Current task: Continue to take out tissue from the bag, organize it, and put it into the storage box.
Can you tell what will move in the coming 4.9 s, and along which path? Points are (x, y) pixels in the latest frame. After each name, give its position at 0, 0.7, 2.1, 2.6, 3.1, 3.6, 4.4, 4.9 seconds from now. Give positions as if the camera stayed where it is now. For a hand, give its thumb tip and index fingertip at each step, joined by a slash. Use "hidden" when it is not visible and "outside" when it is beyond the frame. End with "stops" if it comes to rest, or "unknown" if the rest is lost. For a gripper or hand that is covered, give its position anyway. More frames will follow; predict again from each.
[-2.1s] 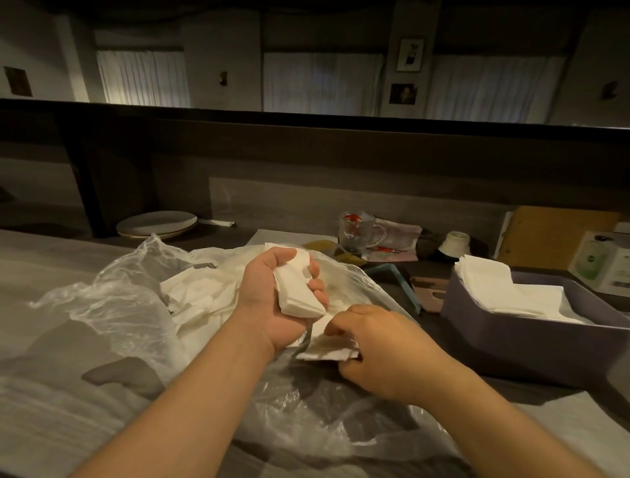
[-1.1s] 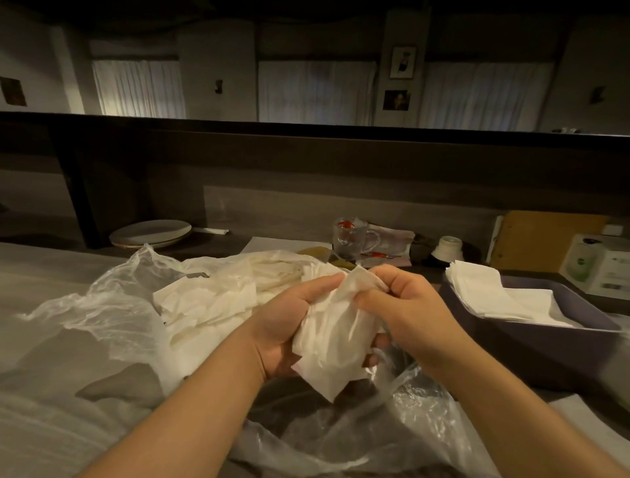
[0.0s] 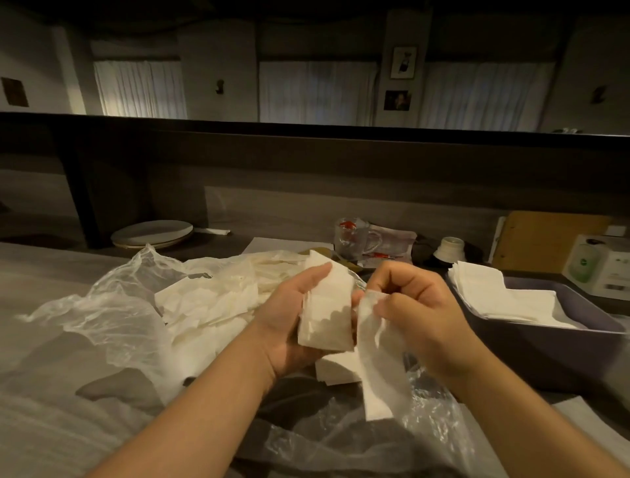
first stack of white tissues: (327, 306) (341, 330) (340, 330) (338, 323) (345, 328) (337, 320) (295, 293) (318, 305)
left hand: (336, 269)/(363, 288) (374, 304)/(394, 314) (375, 300)/(388, 315) (349, 266)/(387, 301) (345, 267)/(388, 300) (352, 279)/(376, 288) (302, 261)/(319, 269) (337, 278)/(349, 284)
right hand: (370, 303)/(365, 312) (363, 281)/(348, 258) (355, 280)/(358, 275) (369, 269)/(369, 267) (358, 272)/(357, 270) (317, 365)/(331, 250) (358, 361)/(326, 342) (365, 301)/(356, 303)

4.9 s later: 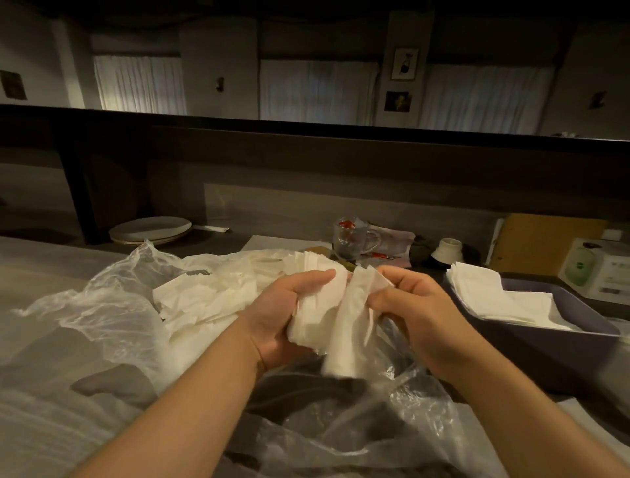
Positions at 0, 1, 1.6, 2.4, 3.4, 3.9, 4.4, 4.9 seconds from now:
first stack of white tissues: (317, 304) (335, 350) (488, 361) (516, 402) (605, 310) (560, 275) (540, 300) (537, 298)
left hand: (336, 277)/(348, 282) (382, 346)/(401, 340) (490, 383)/(483, 336) (532, 436)/(511, 370) (592, 332)/(573, 316) (544, 286)/(540, 286) (533, 267)/(522, 260) (527, 257)/(526, 257)
right hand: (364, 300)/(355, 302) (345, 335)/(334, 298) (503, 382)/(516, 330) (529, 428)/(529, 347) outside/(601, 267) (552, 240)/(552, 230) (536, 282)/(537, 255) (532, 259)/(516, 255)

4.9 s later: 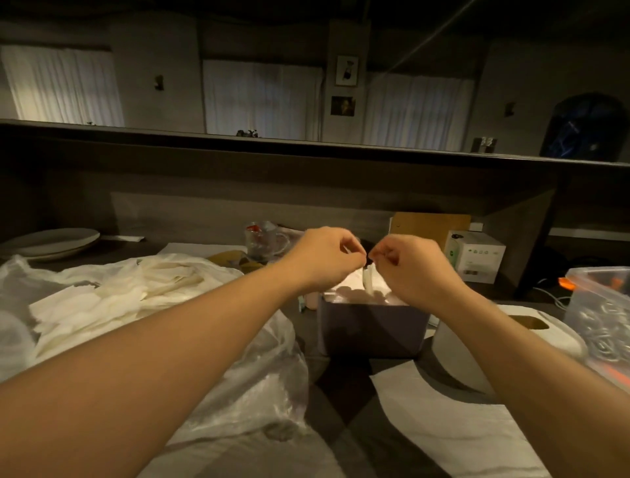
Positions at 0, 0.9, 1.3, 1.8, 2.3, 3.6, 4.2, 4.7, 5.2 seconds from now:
left hand: (365, 254)/(367, 254) (150, 295)/(150, 275) (153, 313)/(148, 290) (145, 311)/(117, 272) (154, 328)/(171, 300) (188, 331)/(200, 328) (189, 332)/(200, 330) (189, 331)/(199, 326) (187, 330)/(200, 325)
right hand: (378, 254)/(369, 252) (184, 314)/(198, 278) (176, 312)/(164, 273) (182, 298)/(169, 274) (240, 346)/(200, 323) (186, 373)/(186, 364) (198, 355)/(188, 359) (169, 396)/(176, 369) (187, 373)/(180, 347)

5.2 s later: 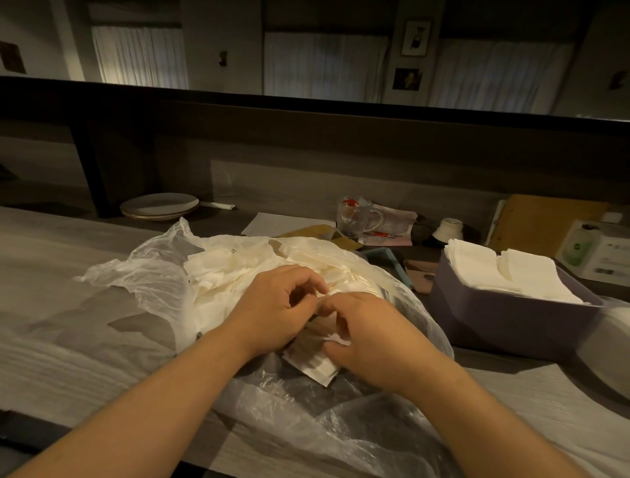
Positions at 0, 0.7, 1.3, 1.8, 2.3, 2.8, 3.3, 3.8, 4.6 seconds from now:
second stack of white tissues: hidden (345, 291) (292, 267) (283, 283) (284, 286) (285, 289) (303, 298) (291, 282) (313, 317)
left hand: (315, 295)/(329, 291) (308, 237)/(330, 259) (301, 240)/(329, 251) (280, 247)/(311, 260) (282, 248)/(313, 262) (283, 250)/(311, 261) (306, 245)/(341, 272) (289, 248)/(319, 257) (331, 309)/(366, 303)
right hand: (321, 336)/(311, 310) (353, 264)/(345, 263) (357, 270)/(353, 274) (323, 355)/(309, 345) (313, 333)/(304, 334) (320, 329)/(310, 326) (345, 278)/(338, 288) (320, 286)/(328, 285) (332, 278)/(330, 242)

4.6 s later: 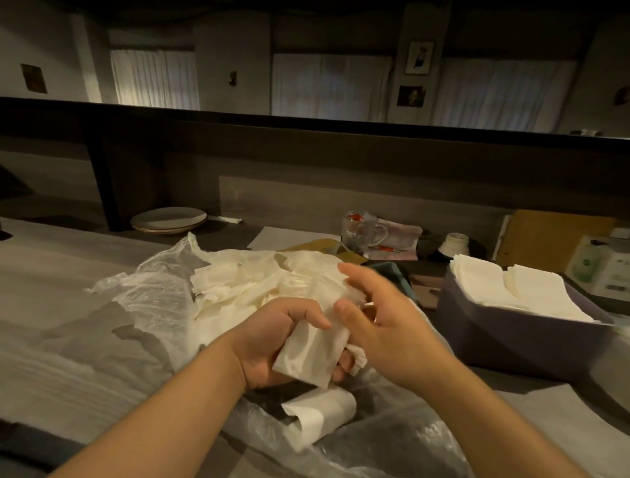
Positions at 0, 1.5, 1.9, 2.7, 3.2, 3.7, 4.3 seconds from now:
second stack of white tissues: (317, 335) (324, 345) (471, 343) outside (607, 276) (614, 282) (614, 285)
left hand: (336, 328)/(370, 322) (347, 347)/(372, 334) (409, 324)/(401, 339) (586, 318)/(563, 321) (515, 256)/(529, 261) (547, 292)/(547, 292) (514, 318)/(506, 303)
right hand: (336, 296)/(335, 259) (324, 313)/(324, 275) (428, 314)/(431, 300) (609, 295)/(600, 281) (539, 264)/(544, 259) (546, 276)/(535, 271) (580, 288)/(573, 287)

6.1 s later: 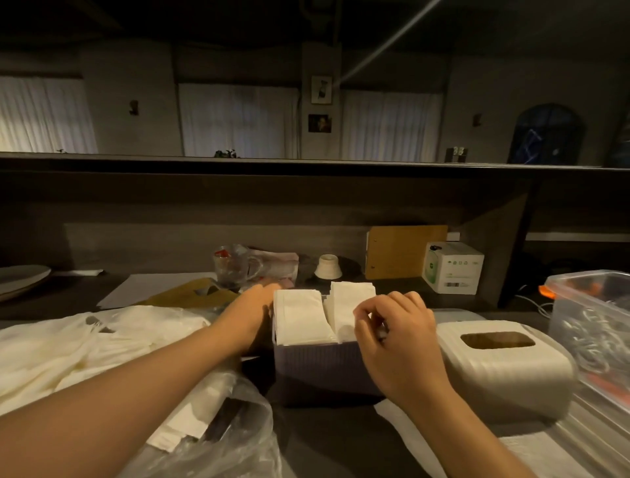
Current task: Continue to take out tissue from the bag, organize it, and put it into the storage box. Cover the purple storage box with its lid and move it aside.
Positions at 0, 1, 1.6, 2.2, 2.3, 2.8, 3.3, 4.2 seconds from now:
pink slotted box lid: hidden (324, 271) (325, 309) (325, 313) (326, 313) (331, 318) (333, 320) (331, 325)
left hand: (293, 316)/(287, 309) (265, 287)/(277, 292) (266, 293)/(285, 285) (268, 279)/(290, 291) (278, 285)/(290, 291) (287, 289)/(297, 292) (287, 287)/(300, 293) (311, 279)/(312, 277)
right hand: (357, 322)/(356, 322) (345, 313)/(348, 269) (356, 331)/(341, 314) (341, 333)/(331, 318) (340, 333)/(331, 317) (317, 344)/(328, 302) (319, 361)/(329, 290) (315, 330)/(322, 291)

